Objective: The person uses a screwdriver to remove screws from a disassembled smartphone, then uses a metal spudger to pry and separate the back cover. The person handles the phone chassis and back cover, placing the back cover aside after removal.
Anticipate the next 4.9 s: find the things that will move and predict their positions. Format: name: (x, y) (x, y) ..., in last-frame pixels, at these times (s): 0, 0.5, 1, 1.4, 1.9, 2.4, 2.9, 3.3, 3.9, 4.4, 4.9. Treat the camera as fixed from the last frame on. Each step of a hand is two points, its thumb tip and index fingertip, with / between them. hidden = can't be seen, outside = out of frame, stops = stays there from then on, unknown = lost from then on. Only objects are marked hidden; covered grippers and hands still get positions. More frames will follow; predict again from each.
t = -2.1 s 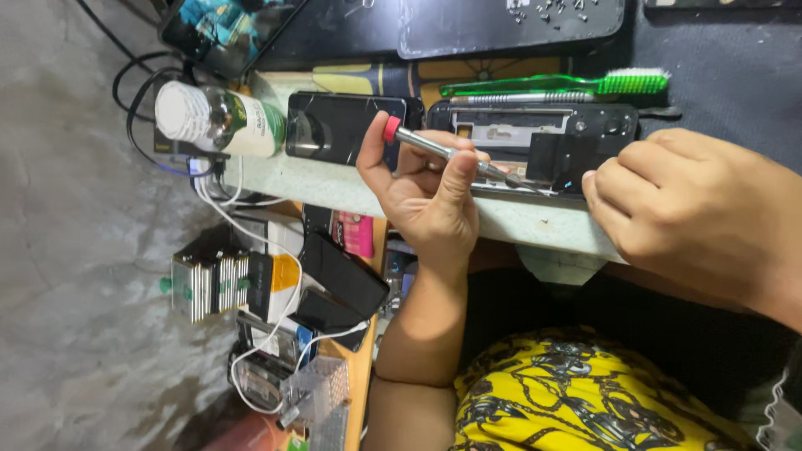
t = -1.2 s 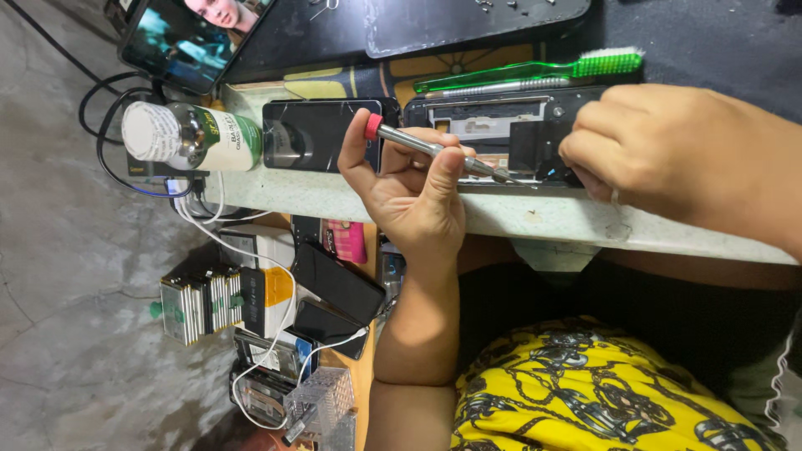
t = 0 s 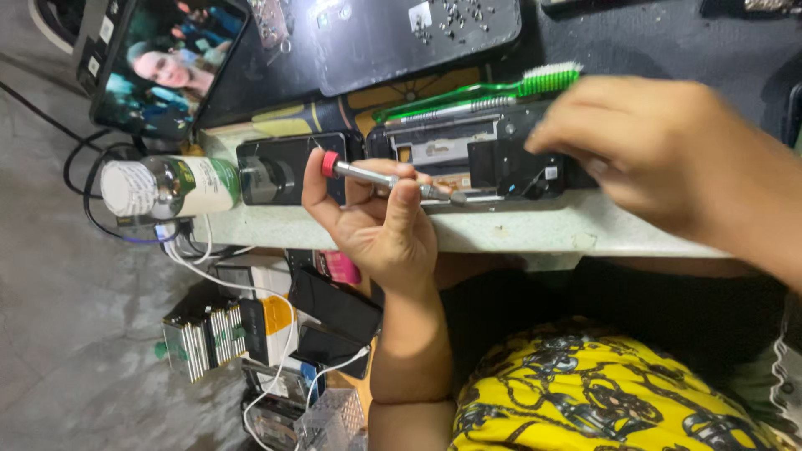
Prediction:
silver precision screwdriver with red cap: (393, 182) (408, 185) (414, 196) (419, 213) (420, 209) (416, 201) (410, 200) (418, 238) stops
left hand: (404, 184)/(322, 157) (428, 183)/(330, 166) (437, 205)/(338, 190) (439, 219)/(355, 218) (450, 217)/(359, 211) (419, 212)/(340, 182) (409, 207)/(332, 185) (433, 248)/(342, 267) (451, 248)/(370, 271) (458, 245)/(378, 260) (469, 238)/(368, 263)
right hand: (589, 157)/(549, 137) (618, 207)/(591, 184) (591, 217)/(535, 177) (580, 231)/(536, 192) (582, 236)/(531, 192) (515, 226)/(510, 195) (528, 213)/(530, 195) (516, 203)/(522, 188) (519, 203)/(522, 192) stops

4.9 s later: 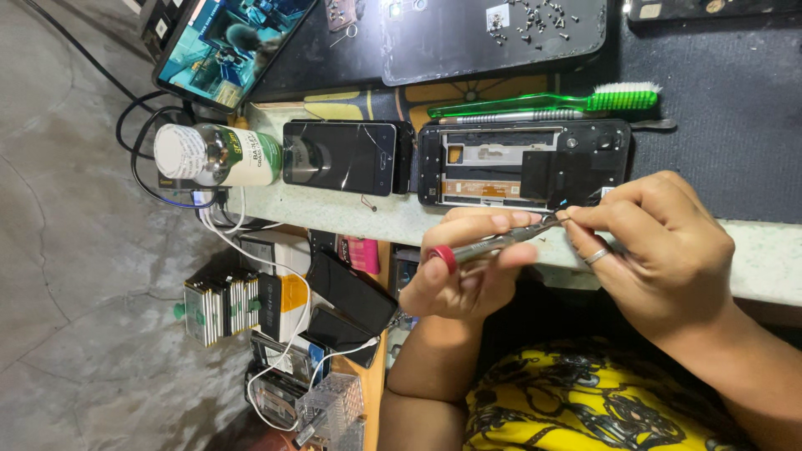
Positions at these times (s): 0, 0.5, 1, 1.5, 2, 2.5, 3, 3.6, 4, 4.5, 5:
silver precision screwdriver with red cap: (486, 246) (496, 235) (501, 239) (525, 240) (532, 237) (542, 236) (550, 236) (563, 235) (563, 224) (560, 232) (549, 221)
left hand: (530, 248)/(432, 261) (537, 233)/(437, 251) (532, 232)/(453, 257) (552, 225)/(493, 262) (556, 221)/(504, 259) (567, 219)/(532, 254) (570, 220)/(551, 248) (586, 227)/(566, 252) (603, 244)/(550, 240) (557, 247)/(548, 242) (544, 224)/(511, 216)
right hand: (576, 220)/(582, 209) (581, 218)/(590, 205) (606, 218)/(616, 192) (615, 233)/(625, 204) (618, 236)/(626, 201) (619, 240)/(627, 205) (621, 238)/(629, 206) (625, 236)/(632, 206) (626, 235)/(648, 233) (624, 234)/(676, 158) (624, 232)/(663, 163)

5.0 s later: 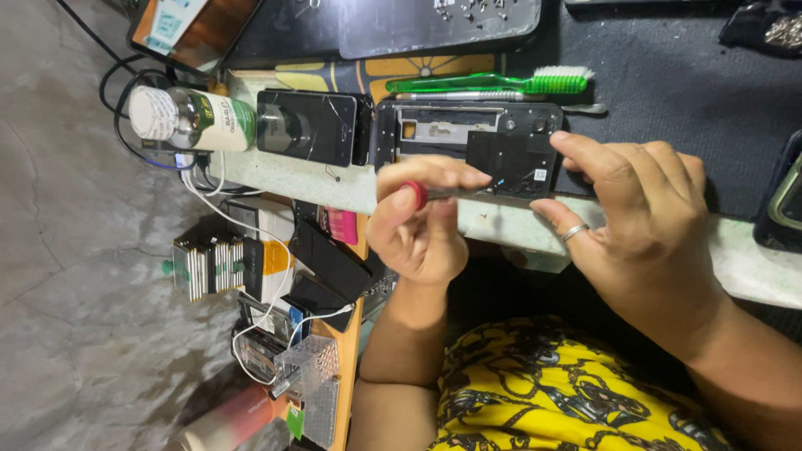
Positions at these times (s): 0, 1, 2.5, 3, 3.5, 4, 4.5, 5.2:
silver precision screwdriver with red cap: (444, 193) (440, 205) (335, 204) (411, 226) (447, 166) (383, 83) (382, 107) (302, 151)
opened black smartphone chassis: (467, 148) (467, 148) (467, 148) (467, 148) outside (506, 70) (496, 79) (555, 183)
left hand: (448, 197)/(399, 186) (454, 211)/(408, 204) (341, 205)/(277, 183) (425, 215)/(424, 192) (475, 110)/(460, 77) (421, 18)/outside (418, 31)/(398, 7) (310, 80)/(316, 73)
right hand: (542, 211)/(562, 142) (541, 213)/(570, 139) (534, 203)/(547, 159) (536, 213)/(563, 162) (510, 34)/(507, 29) outside (512, 2)/outside (515, 145)/(501, 117)

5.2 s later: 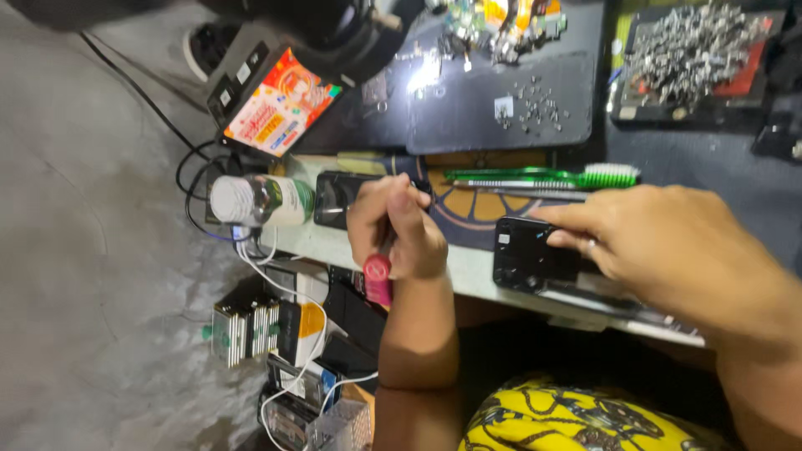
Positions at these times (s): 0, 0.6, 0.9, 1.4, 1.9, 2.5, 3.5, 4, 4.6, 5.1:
silver precision screwdriver with red cap: (383, 251) (390, 245) (439, 197) (450, 200) (450, 198) (447, 203) (438, 211) (447, 213) (455, 213) (457, 208)
opened black smartphone chassis: (595, 276) (597, 273) (620, 268) stops
left hand: (397, 194)/(397, 185) (413, 213)/(414, 181) (446, 192)/(436, 180) (470, 194)/(449, 181) (471, 195)/(449, 179) (467, 198)/(448, 186) (416, 218)/(397, 196) (453, 217)/(390, 194) (478, 218)/(380, 211) (477, 210)/(381, 208)
right hand: (562, 244)/(544, 216) (555, 222)/(574, 216) (653, 256)/(641, 219) outside (676, 25)/(669, 5) (671, 15)/outside (529, 227)/(545, 213) (526, 221)/(548, 211) (536, 215)/(557, 204) (540, 219)/(551, 205)

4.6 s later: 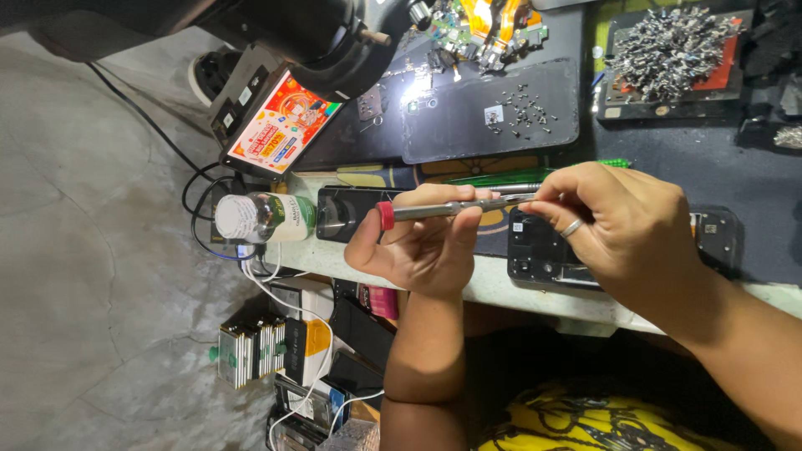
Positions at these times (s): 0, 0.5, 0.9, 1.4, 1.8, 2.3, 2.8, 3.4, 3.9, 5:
silver precision screwdriver with red cap: (454, 208) (455, 205) (457, 206) (454, 204) (448, 250) (463, 239) (474, 232) (487, 229) (498, 223) (521, 222)
opened black smartphone chassis: (620, 248) (620, 248) (620, 248) (620, 248) (612, 260) (606, 270) (608, 268) (613, 270) (614, 270) (606, 274)
left hand: (476, 213)/(382, 210) (474, 206)/(382, 208) (479, 209)/(386, 209) (474, 206)/(382, 205) (455, 251)/(382, 249) (472, 245)/(412, 246) (488, 238)/(433, 237) (495, 237)/(449, 232) (507, 224)/(476, 206) (530, 228)/(516, 213)
right hand: (532, 207)/(551, 195) (537, 211)/(546, 197) (537, 209)/(543, 198) (550, 226)/(555, 190) (570, 294)/(556, 222) (568, 295)/(562, 215) (563, 291)/(555, 223) (566, 290)/(559, 224) (571, 289)/(559, 226) (604, 256)/(602, 222)

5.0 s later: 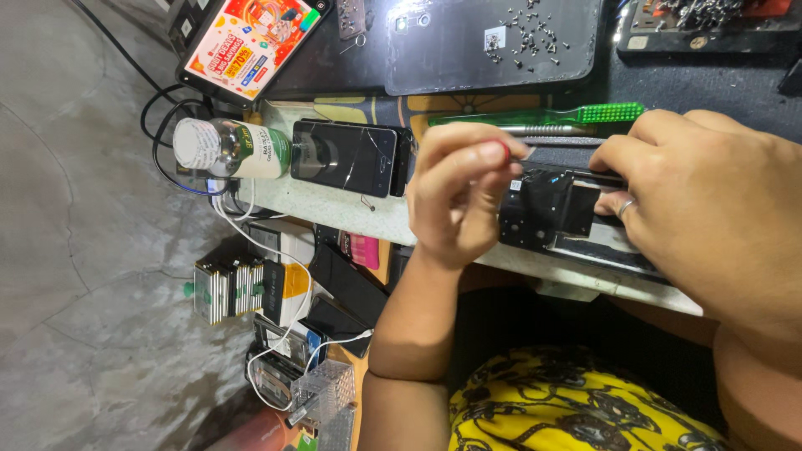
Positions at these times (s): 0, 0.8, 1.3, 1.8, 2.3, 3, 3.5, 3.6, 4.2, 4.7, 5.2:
silver precision screwdriver with red cap: (504, 155) (511, 158) (507, 158) (452, 170) (405, 141) (396, 149) (396, 153) (398, 161) (387, 157) (386, 170) (375, 163)
opened black smartphone chassis: (601, 227) (602, 227) (601, 228) (603, 224) (554, 193) (540, 210) (538, 209) (542, 203) (529, 209) (514, 189) (516, 182)
left hand: (515, 165)/(498, 142) (531, 178)/(497, 156) (530, 184)/(488, 156) (479, 161)/(429, 151) (426, 135)/(416, 90) (429, 136)/(411, 110) (433, 144)/(410, 117) (439, 147)/(412, 124) (424, 140)/(398, 124) (428, 147)/(392, 137) (402, 140)/(374, 133)
right hand: (603, 206)/(606, 167) (603, 203)/(605, 166) (605, 173)/(607, 165) (597, 169)/(611, 162) (600, 131)/(584, 122) (571, 158)/(554, 146) (564, 155)/(551, 151) (563, 156)/(554, 154) (565, 152)/(534, 147) (547, 157)/(567, 153) (622, 89)/(627, 99)

